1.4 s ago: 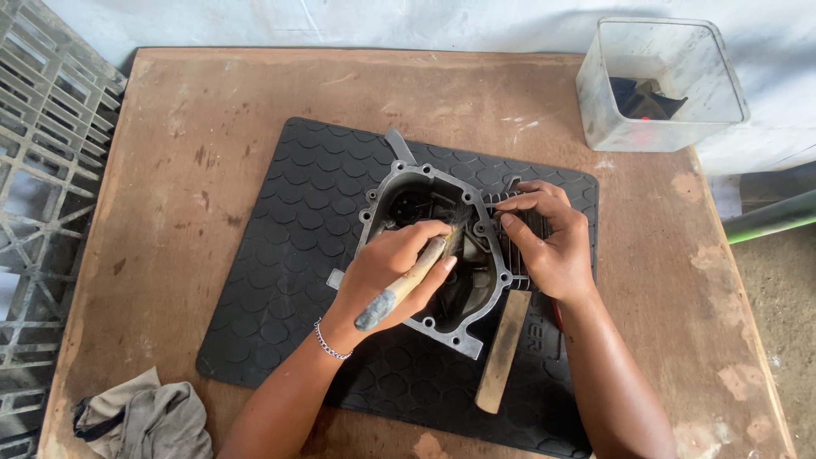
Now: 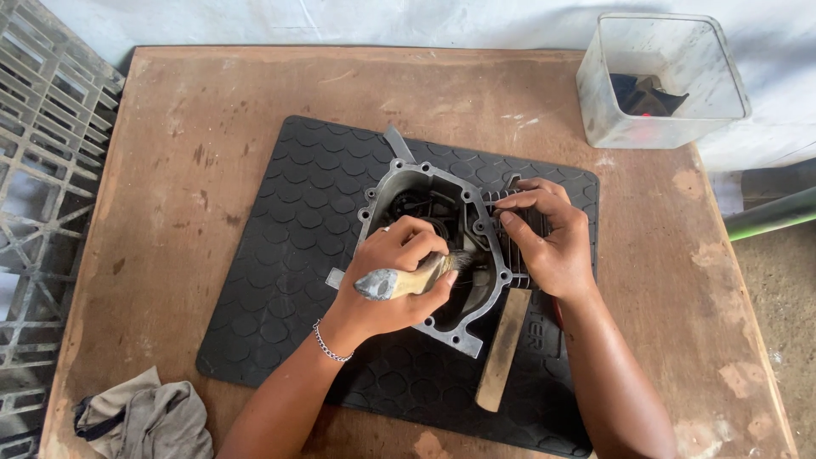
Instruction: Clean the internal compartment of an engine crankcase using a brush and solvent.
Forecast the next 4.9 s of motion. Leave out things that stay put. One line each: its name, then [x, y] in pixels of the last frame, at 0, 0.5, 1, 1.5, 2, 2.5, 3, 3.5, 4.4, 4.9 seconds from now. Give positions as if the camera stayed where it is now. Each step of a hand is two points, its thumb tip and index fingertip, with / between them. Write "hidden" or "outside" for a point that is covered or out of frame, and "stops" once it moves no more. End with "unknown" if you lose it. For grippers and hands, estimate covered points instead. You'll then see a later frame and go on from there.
wooden-handled paintbrush: [414, 277] [413, 270] [408, 264] [411, 267] [425, 285] [417, 273] [414, 269] [418, 269] [417, 271] [440, 280]
left hand: [445, 275]/[443, 261] [445, 265]/[433, 258] [446, 260]/[434, 249] [453, 274]/[452, 265] [456, 289]/[463, 275] [455, 281]/[463, 265] [446, 269]/[451, 263] [452, 280]/[458, 260] [448, 277]/[458, 268] [448, 284]/[453, 276]

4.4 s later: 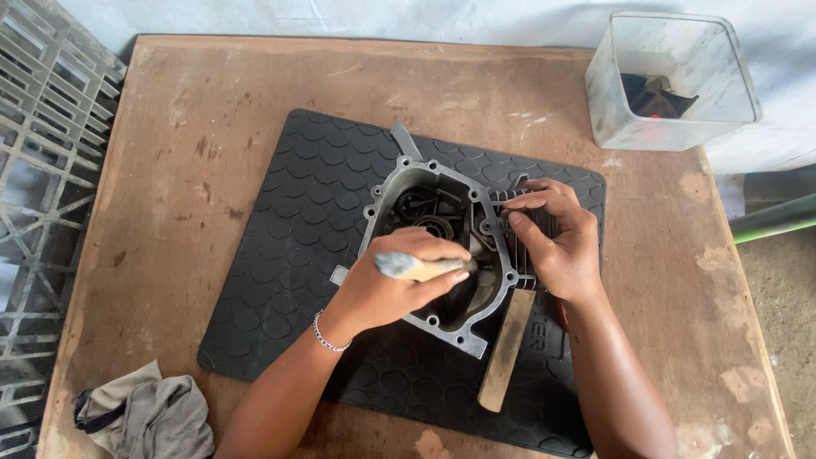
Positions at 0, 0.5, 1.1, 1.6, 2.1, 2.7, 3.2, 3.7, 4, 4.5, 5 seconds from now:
wooden-handled paintbrush: [423, 268] [446, 277] [439, 268] [450, 279] [427, 266] [423, 268] [417, 266] [421, 266] [426, 268] [415, 263] [421, 263]

